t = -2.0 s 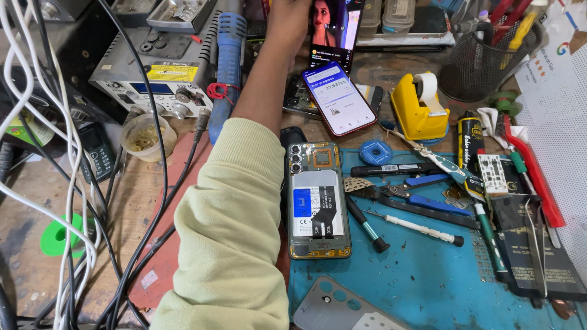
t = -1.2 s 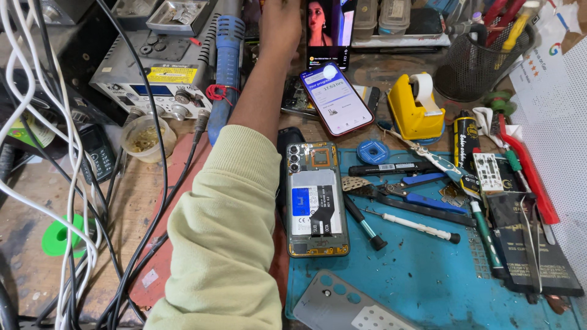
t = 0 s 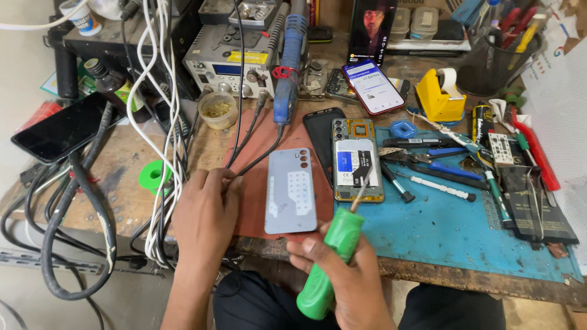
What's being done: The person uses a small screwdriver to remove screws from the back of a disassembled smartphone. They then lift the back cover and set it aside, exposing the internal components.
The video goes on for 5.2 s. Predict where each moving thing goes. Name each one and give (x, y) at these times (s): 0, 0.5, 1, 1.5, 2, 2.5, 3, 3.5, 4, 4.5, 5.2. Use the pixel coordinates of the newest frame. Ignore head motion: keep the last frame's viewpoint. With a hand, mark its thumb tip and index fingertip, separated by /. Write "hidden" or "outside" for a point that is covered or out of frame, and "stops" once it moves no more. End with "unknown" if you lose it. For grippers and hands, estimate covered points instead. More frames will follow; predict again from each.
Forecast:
grey phone back cover: (291, 191) (308, 196) (308, 196) (308, 196) (308, 196) (308, 196) (308, 196) (308, 196) (293, 188) (277, 173) (275, 173)
green glue remover tool with metal tip: (330, 261) (345, 274) (317, 315) (254, 308) (208, 303) (98, 208) (125, 181) (130, 184) stops
disassembled smartphone with exposed battery: (356, 159) (356, 159) (356, 159) (356, 159) (356, 159) (356, 159) (356, 159) (356, 159) (355, 153) (356, 221) (351, 226)
left hand: (238, 181)/(228, 179) (316, 224)/(316, 211) (276, 264)/(297, 256) outside/(147, 310) (220, 298)/(216, 276) (118, 215)/(84, 206) (141, 198)/(117, 189) (323, 234)/(300, 204) (293, 217)/(276, 191) (278, 207)/(263, 185) (336, 236)/(309, 184)
right hand: (316, 244)/(325, 229) (320, 274)/(335, 229) (313, 315)/(314, 299) outside/(304, 308) (332, 315)/(332, 282) (438, 236)/(443, 216) (377, 251)/(412, 198) (349, 201)/(381, 170) (346, 177)/(379, 132) (379, 255)/(377, 188) (441, 193)/(451, 177)

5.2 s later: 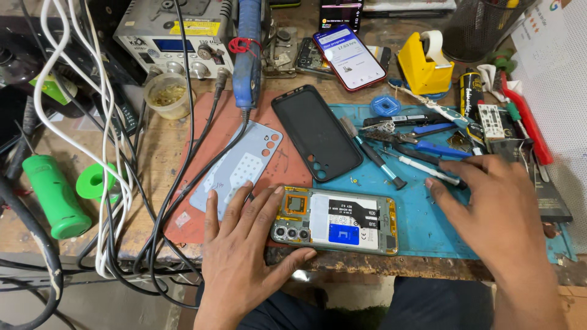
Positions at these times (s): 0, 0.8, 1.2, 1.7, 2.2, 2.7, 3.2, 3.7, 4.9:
green precision screwdriver with black cap: (493, 181) (493, 181) (493, 181) (545, 180) (446, 180) (434, 177) (427, 181) (432, 176) (428, 179)
left hand: (312, 249)/(276, 188) (309, 257)/(278, 197) (309, 257)/(278, 200) (307, 261)/(276, 203) (306, 261)/(275, 215) (304, 255)/(276, 210) (307, 254)/(280, 210) (307, 254)/(278, 209) (306, 252)/(275, 205)
right hand: (434, 184)/(445, 164) outside (504, 181)/(523, 173) (541, 191)/(563, 180) (446, 185)/(513, 155) (434, 181)/(478, 158) (421, 193)/(458, 160) (416, 188)/(468, 156) (412, 191)/(465, 158)

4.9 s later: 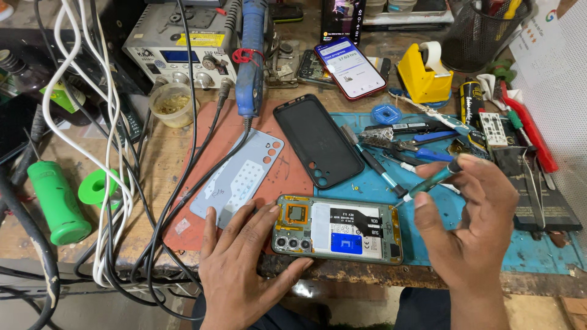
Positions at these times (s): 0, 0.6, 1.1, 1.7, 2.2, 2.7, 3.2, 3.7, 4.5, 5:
grey phone back cover: (238, 176) (244, 172) (249, 177) (254, 175) (253, 148) (310, 122) (318, 144) (324, 142) (269, 171) (269, 171)
disassembled smartphone with exposed battery: (338, 229) (339, 229) (339, 229) (339, 229) (339, 229) (339, 229) (339, 229) (339, 229) (339, 229) (321, 224)
green precision screwdriver with black cap: (431, 182) (439, 179) (438, 181) (435, 182) (449, 180) (444, 177) (442, 175) (441, 176) (434, 176) (433, 181)
black phone case: (318, 141) (318, 141) (318, 141) (318, 141) (318, 141) (318, 141) (330, 144) (328, 141) (270, 172) (270, 172)
left hand: (306, 259)/(274, 210) (273, 242)/(237, 194) (267, 241)/(255, 204) (260, 208)/(221, 164) (229, 196)/(226, 181) (273, 124)/(314, 119) (281, 149)/(334, 96) (312, 175)/(303, 117) (343, 207)/(340, 183) (398, 210)/(391, 202)
right hand: (415, 194)/(468, 159) (426, 193)/(480, 155) (427, 195)/(478, 157) (416, 198)/(470, 161) (426, 196)/(483, 155) (422, 195)/(477, 154) (422, 192)/(475, 153) (423, 195)/(478, 153) (417, 194)/(469, 159) (403, 211)/(469, 166)

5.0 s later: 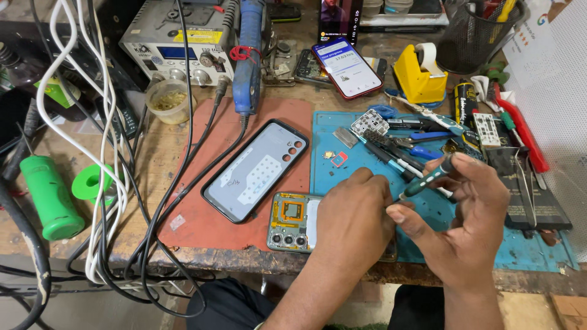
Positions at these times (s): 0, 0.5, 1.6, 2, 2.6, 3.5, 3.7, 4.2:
disassembled smartphone with exposed battery: (315, 224) (314, 225) (323, 223) (340, 226) stops
green precision screwdriver with black cap: (426, 180) (436, 175) (511, 181) (483, 179) (473, 173) (463, 177) (440, 181) (414, 186)
left hand: (392, 210)/(385, 202) (403, 217)/(382, 186) (399, 216)/(403, 207) (349, 177)/(332, 173) (387, 211)/(383, 188) (248, 163)/(239, 157) (244, 166)/(236, 158) (332, 205)/(322, 184)
right hand: (396, 210)/(461, 165) (416, 190)/(475, 148) (479, 192)/(574, 182) (455, 193)/(534, 171) (452, 185)/(525, 162) (439, 189)/(512, 159) (421, 198)/(484, 161) (398, 202)/(453, 164)

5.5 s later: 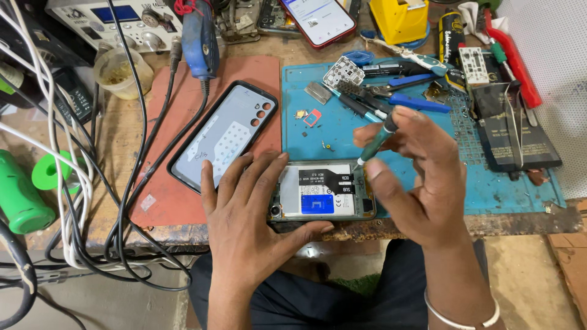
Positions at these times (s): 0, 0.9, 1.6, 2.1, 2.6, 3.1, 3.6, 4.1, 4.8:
disassembled smartphone with exposed battery: (316, 192) (308, 190) (303, 185) stops
green precision screwdriver with black cap: (376, 143) (388, 121) (365, 120) (367, 115) (373, 119) (374, 123) (371, 122) (394, 112) (362, 146)
left hand: (330, 227)/(281, 157) (292, 231)/(244, 187) (263, 240)/(231, 208) (265, 242)/(232, 207) (262, 249)/(232, 211) (264, 241)/(232, 205) (262, 239)/(232, 202) (258, 239)/(231, 204) (256, 238)/(232, 203)
right hand: (366, 165)/(402, 112) (373, 131)/(399, 93) (360, 127)/(349, 89) (366, 120)/(375, 69) (360, 131)/(396, 79) (364, 143)/(405, 95) (356, 143)/(404, 85) (367, 139)/(432, 84) (341, 159)/(377, 78)

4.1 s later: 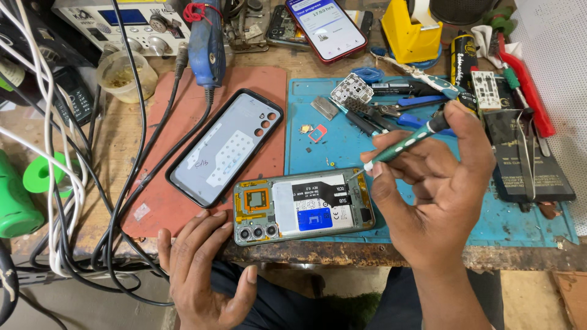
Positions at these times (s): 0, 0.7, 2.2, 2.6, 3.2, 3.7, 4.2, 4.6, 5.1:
disassembled smartphone with exposed battery: (304, 206) (302, 207) (336, 205) (306, 208) (304, 207) stops
green precision screwdriver with black cap: (405, 144) (369, 175) (386, 167) (407, 143) (402, 162) (392, 173) (385, 178) (371, 193) (387, 188)
left hand: (252, 265)/(226, 225) (249, 264)/(226, 225) (316, 184)/(308, 181) (206, 158)/(199, 152) (257, 225)/(227, 198) (271, 234)/(236, 208) (275, 234)/(244, 207) stops
right hand: (374, 169)/(449, 119) (345, 185)/(388, 105) (365, 170)/(386, 125) (396, 153)/(417, 121) (401, 174)/(440, 131) (392, 186)/(427, 144) (380, 188)/(418, 147) (365, 210)/(396, 164) (369, 200)/(400, 157)

